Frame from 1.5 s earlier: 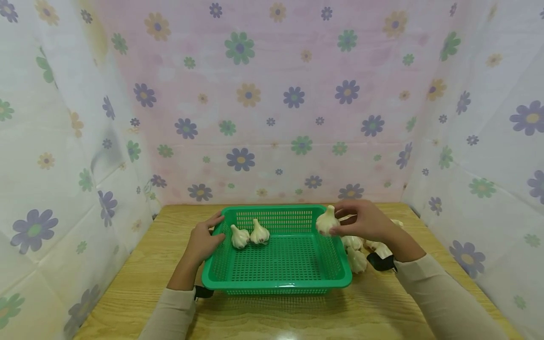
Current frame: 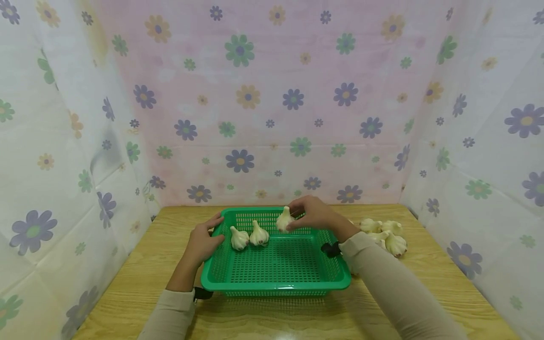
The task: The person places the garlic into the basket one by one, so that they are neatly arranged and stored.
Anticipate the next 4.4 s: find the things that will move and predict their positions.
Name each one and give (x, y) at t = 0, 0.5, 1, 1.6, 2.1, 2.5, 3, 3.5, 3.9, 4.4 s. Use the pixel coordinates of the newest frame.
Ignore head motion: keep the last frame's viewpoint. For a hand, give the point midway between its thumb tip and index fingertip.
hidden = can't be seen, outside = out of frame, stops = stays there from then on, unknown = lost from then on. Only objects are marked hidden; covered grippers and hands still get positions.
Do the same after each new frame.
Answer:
white garlic bulb: (286, 222) (280, 227) (278, 232) (279, 236) stops
right hand: (290, 220) (285, 224) (282, 231) (282, 234) (284, 238) (283, 237) (282, 237) (284, 236) (284, 235) (287, 228)

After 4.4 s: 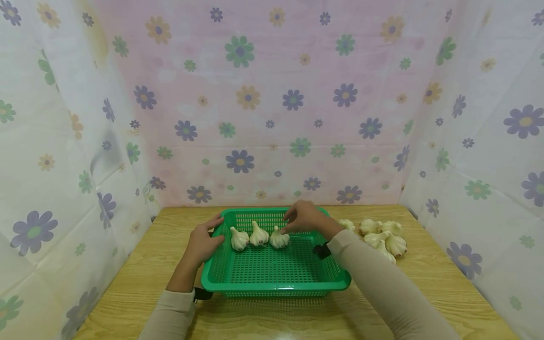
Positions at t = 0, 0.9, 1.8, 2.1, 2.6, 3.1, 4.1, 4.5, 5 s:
right hand: (286, 228) (303, 220) (340, 216) (357, 219) (380, 229) (393, 241) (391, 254) stops

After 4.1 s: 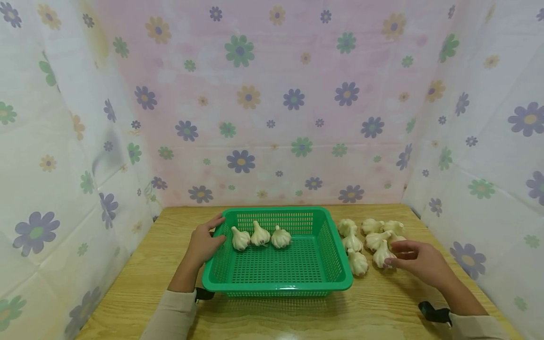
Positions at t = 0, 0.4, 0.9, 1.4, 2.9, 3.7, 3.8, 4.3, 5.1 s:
white garlic bulb: (384, 257) (384, 257) (384, 257) (385, 249) (355, 221) (332, 212) (328, 211) (313, 207) (299, 218)
right hand: (393, 254) (391, 256) (391, 257) (392, 251) (363, 221) (339, 213) (336, 212) (320, 208) (306, 220)

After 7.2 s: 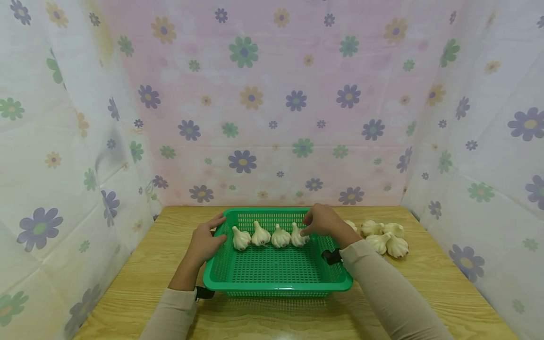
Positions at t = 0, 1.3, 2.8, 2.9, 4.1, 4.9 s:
right hand: (306, 231) (309, 219) (360, 215) (361, 215) (370, 251) (364, 259)

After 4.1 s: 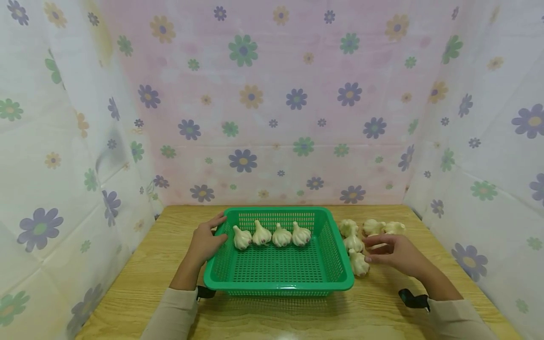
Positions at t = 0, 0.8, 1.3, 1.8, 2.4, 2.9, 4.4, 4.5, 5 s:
white garlic bulb: (360, 263) (359, 262) (360, 263) (360, 261) (359, 253) (357, 242) (325, 224) (321, 223) (304, 225)
right hand: (372, 250) (366, 258) (364, 262) (366, 262) (367, 252) (365, 241) (334, 223) (329, 222) (311, 224)

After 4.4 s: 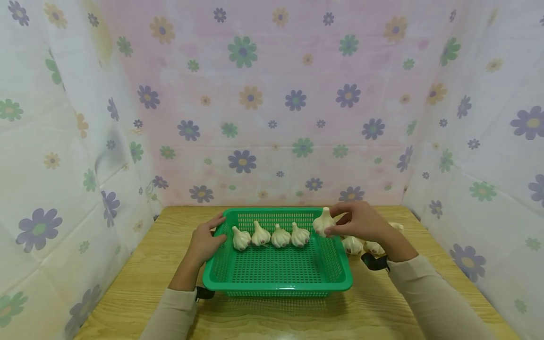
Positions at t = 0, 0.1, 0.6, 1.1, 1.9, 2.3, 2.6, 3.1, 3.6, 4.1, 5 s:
white garlic bulb: (324, 225) (320, 224) (303, 225) (290, 231) (269, 240) (261, 247) (255, 252) (248, 257) (242, 257) (240, 257) (237, 260)
right hand: (333, 223) (328, 223) (310, 224) (298, 234) (278, 243) (274, 248) (267, 251) (259, 256) (250, 257) (242, 253) (243, 256)

